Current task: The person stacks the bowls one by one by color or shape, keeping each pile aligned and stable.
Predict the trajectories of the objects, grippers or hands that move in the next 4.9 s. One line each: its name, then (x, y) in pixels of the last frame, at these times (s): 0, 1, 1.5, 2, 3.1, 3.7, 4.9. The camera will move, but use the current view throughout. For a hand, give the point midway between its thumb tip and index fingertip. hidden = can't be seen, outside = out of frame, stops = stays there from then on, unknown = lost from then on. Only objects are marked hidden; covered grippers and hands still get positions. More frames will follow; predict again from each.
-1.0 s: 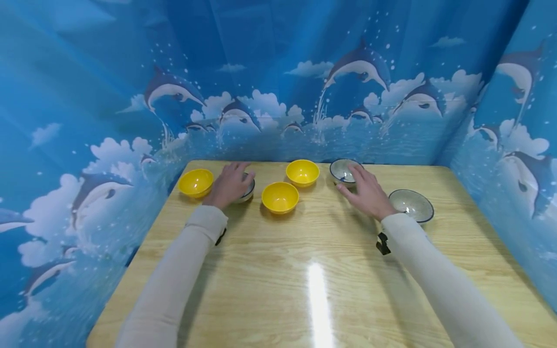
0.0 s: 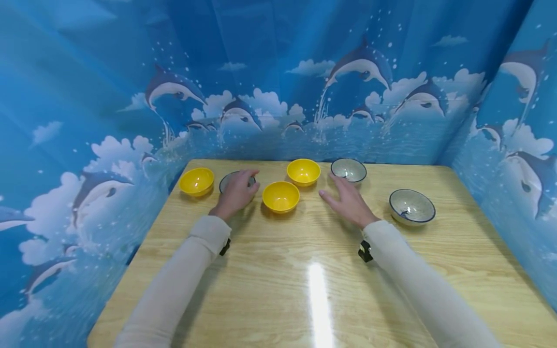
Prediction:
yellow plastic bowl: (281, 197) (281, 197) (281, 197) (281, 197) (276, 202) (271, 208) (265, 228)
left hand: (259, 176) (265, 184) (265, 189) (265, 190) (260, 194) (255, 196) (248, 215)
right hand: (324, 181) (305, 190) (298, 191) (294, 193) (291, 198) (286, 204) (281, 223)

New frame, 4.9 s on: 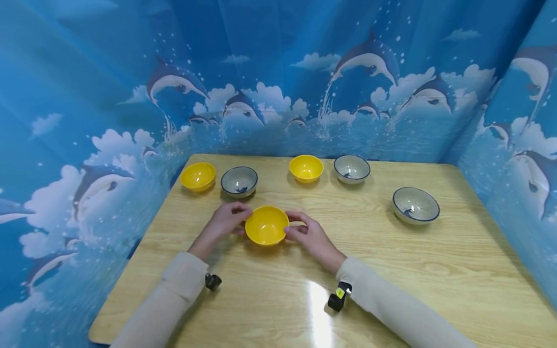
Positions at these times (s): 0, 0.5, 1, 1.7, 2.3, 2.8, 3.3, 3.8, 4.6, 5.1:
yellow plastic bowl: (267, 225) (264, 232) stops
left hand: (251, 211) (248, 216) (249, 220) (242, 214) (220, 201) (202, 192) (187, 186) (177, 181) stops

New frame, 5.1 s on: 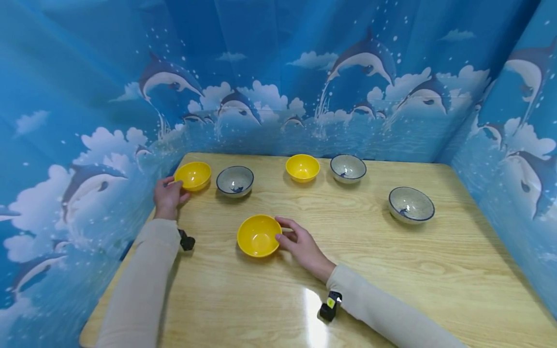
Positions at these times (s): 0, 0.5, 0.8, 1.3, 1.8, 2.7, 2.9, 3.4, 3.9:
yellow plastic bowl: (193, 176) (194, 177) (194, 177) (193, 178) (199, 178) (219, 189) (223, 193) (231, 203) (242, 213)
left hand: (175, 179) (175, 181) (175, 179) (174, 175) (180, 172) (206, 175) (211, 180) (221, 189) (233, 197)

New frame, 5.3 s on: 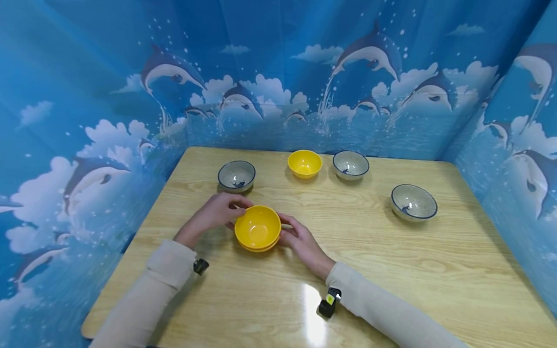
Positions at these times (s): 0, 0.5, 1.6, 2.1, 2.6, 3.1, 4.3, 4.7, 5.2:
right hand: (275, 223) (277, 223) (292, 203) (307, 184) (317, 174) (321, 168) (317, 160) stops

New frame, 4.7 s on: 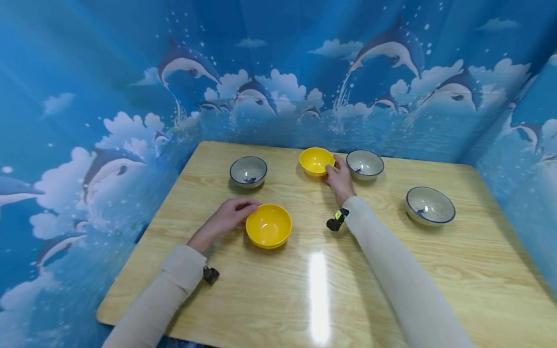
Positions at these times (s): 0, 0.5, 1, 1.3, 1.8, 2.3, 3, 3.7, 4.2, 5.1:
yellow plastic bowl: (317, 161) (315, 165) (310, 170) (308, 173) (299, 179) (294, 182) (283, 190) (273, 205) (270, 214) (270, 220)
right hand: (332, 160) (331, 163) (326, 167) (324, 169) (316, 173) (310, 176) (299, 180) (288, 191) (284, 196) (282, 202)

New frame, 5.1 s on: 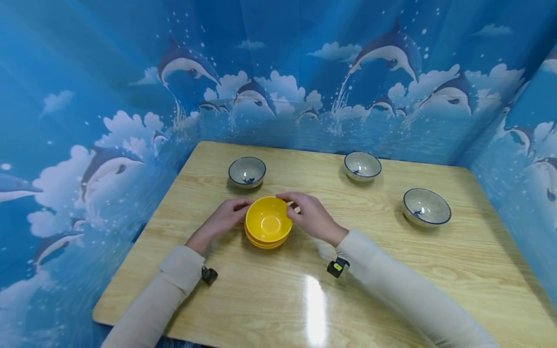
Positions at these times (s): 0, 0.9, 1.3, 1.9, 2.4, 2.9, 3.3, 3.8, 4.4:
right hand: (281, 202) (279, 206) (279, 207) (279, 206) (279, 205) (290, 207) (304, 204) (331, 197) (360, 187)

